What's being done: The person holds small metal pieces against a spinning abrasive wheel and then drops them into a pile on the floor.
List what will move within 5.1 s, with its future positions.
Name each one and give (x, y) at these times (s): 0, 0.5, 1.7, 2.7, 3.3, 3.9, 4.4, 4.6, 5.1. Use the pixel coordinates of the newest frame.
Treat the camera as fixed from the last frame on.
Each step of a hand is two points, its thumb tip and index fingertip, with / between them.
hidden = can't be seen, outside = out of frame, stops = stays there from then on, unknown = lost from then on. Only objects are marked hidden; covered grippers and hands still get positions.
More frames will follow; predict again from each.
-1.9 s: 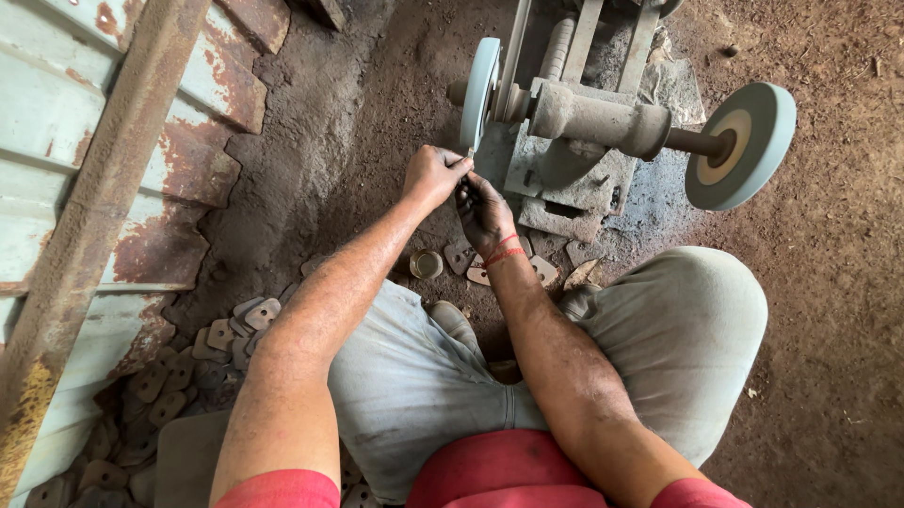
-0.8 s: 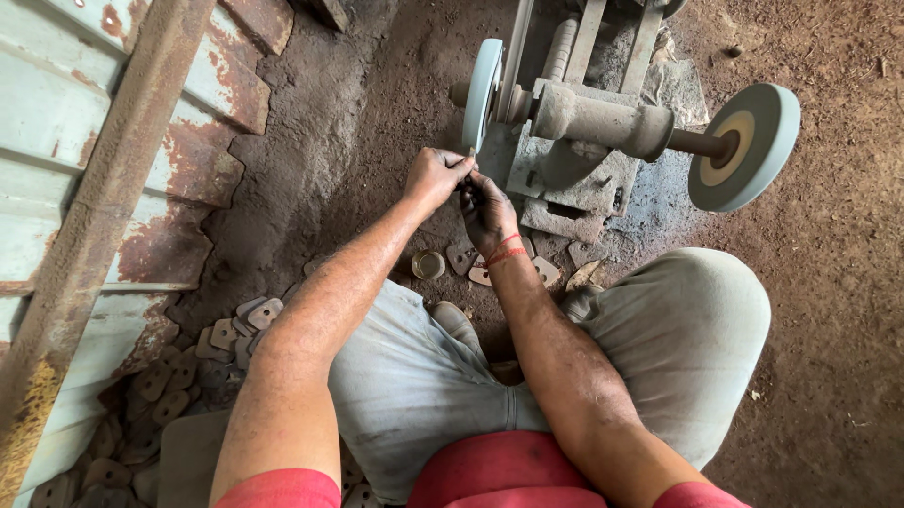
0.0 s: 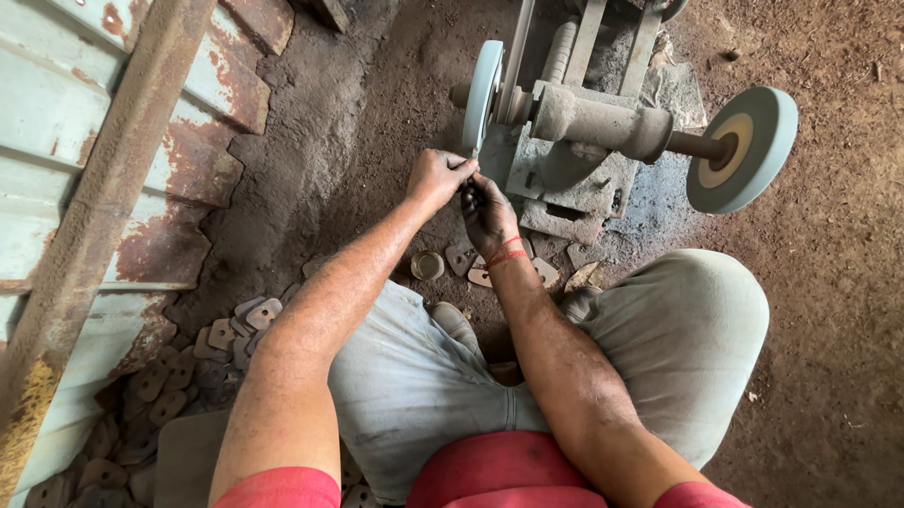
left hand: (475, 164)/(472, 168) (473, 166)/(463, 174) (474, 165)/(466, 171) (472, 163)/(465, 170) (475, 163)/(471, 172) (450, 175)/(460, 164) (452, 176)/(459, 166) (455, 173)/(459, 162) (441, 163)/(427, 163)
right hand: (480, 176)/(475, 178) (480, 176)/(473, 175) (480, 176)/(473, 176) (479, 175)/(471, 175) (479, 174)/(478, 170) (452, 178)/(462, 173) (454, 178)/(462, 173) (457, 179)/(463, 174) (438, 225)/(441, 225)

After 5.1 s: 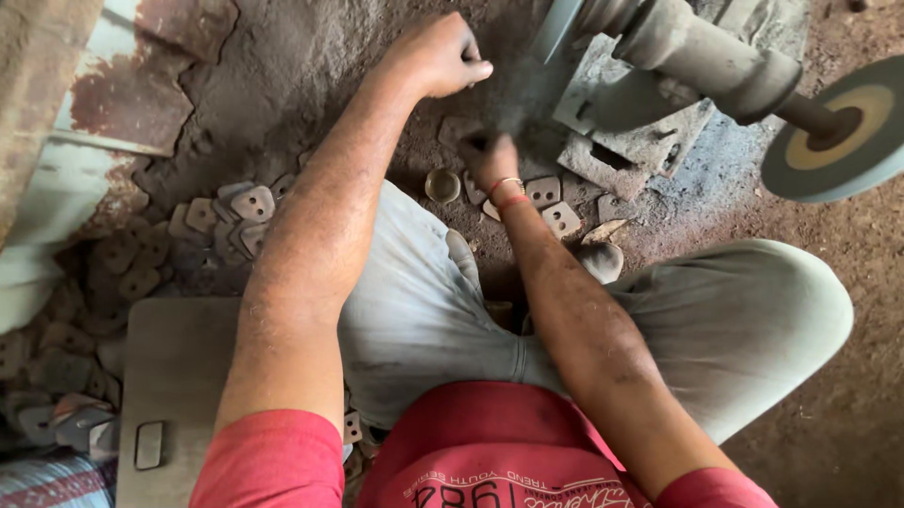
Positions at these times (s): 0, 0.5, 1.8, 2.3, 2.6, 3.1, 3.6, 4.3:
small metal piece: hidden hidden (509, 78) (524, 73) (530, 76) (520, 88) hidden hidden
left hand: (491, 69)/(473, 64) (475, 92)/(463, 96) (515, 91)/(504, 105) (518, 91)/(522, 91) (523, 93)/(523, 88) (516, 95)/(513, 91) (476, 96)/(462, 111) (467, 94)/(454, 111)
right hand: (464, 142)/(466, 143) (434, 218)/(435, 224) (511, 106)/(497, 103) (522, 103)/(517, 96) (527, 105)/(520, 101) (519, 109)/(514, 102) (439, 208)/(440, 210) (439, 200)/(441, 202)

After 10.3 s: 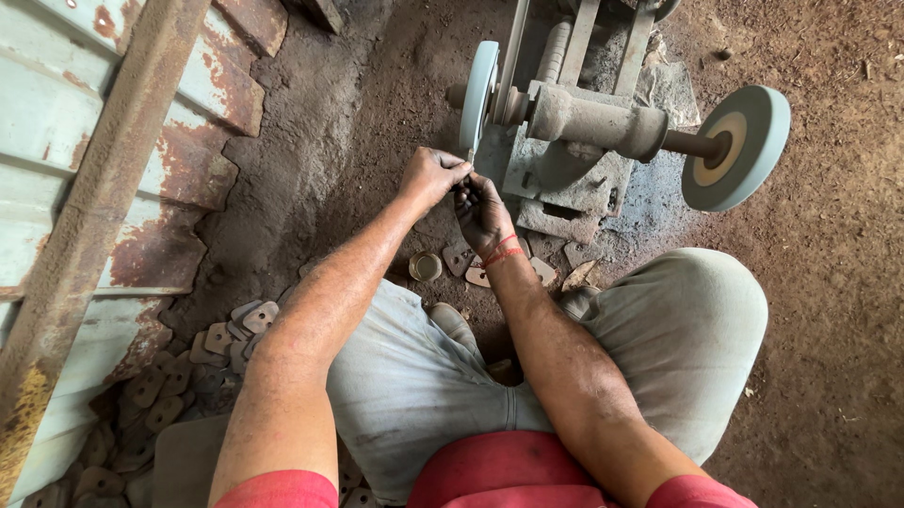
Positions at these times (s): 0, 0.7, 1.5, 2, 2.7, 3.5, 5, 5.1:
left hand: (468, 169)/(466, 170) (467, 168)/(466, 170) (467, 168)/(465, 170) (466, 169)/(465, 170) (467, 168)/(465, 170) (467, 167)/(467, 167) (451, 166)/(445, 158) (451, 169)/(441, 165)
right hand: (476, 174)/(472, 177) (476, 174)/(471, 177) (476, 174)/(470, 176) (475, 174)/(470, 177) (475, 174)/(471, 177) (476, 173)/(471, 177) (456, 176)/(452, 172) (456, 176)/(451, 177)

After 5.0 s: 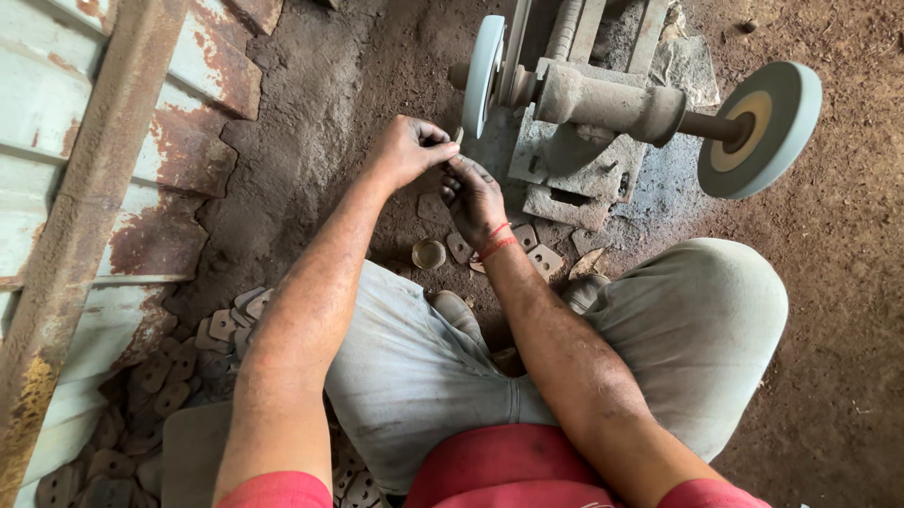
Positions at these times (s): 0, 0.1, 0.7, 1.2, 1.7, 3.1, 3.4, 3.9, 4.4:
small metal piece: (458, 137) (453, 141) hidden hidden (456, 155) (477, 141) stops
left hand: (453, 152)/(447, 143) (453, 155)/(443, 151) (435, 162)/(417, 182) (445, 162)/(431, 180) (457, 165)/(452, 164) (475, 153)/(474, 152) stops
right hand: (458, 162)/(454, 158) (459, 162)/(453, 163) (438, 261)/(443, 260) (439, 259)/(444, 258) (459, 175)/(454, 166) (486, 160)/(482, 165) stops

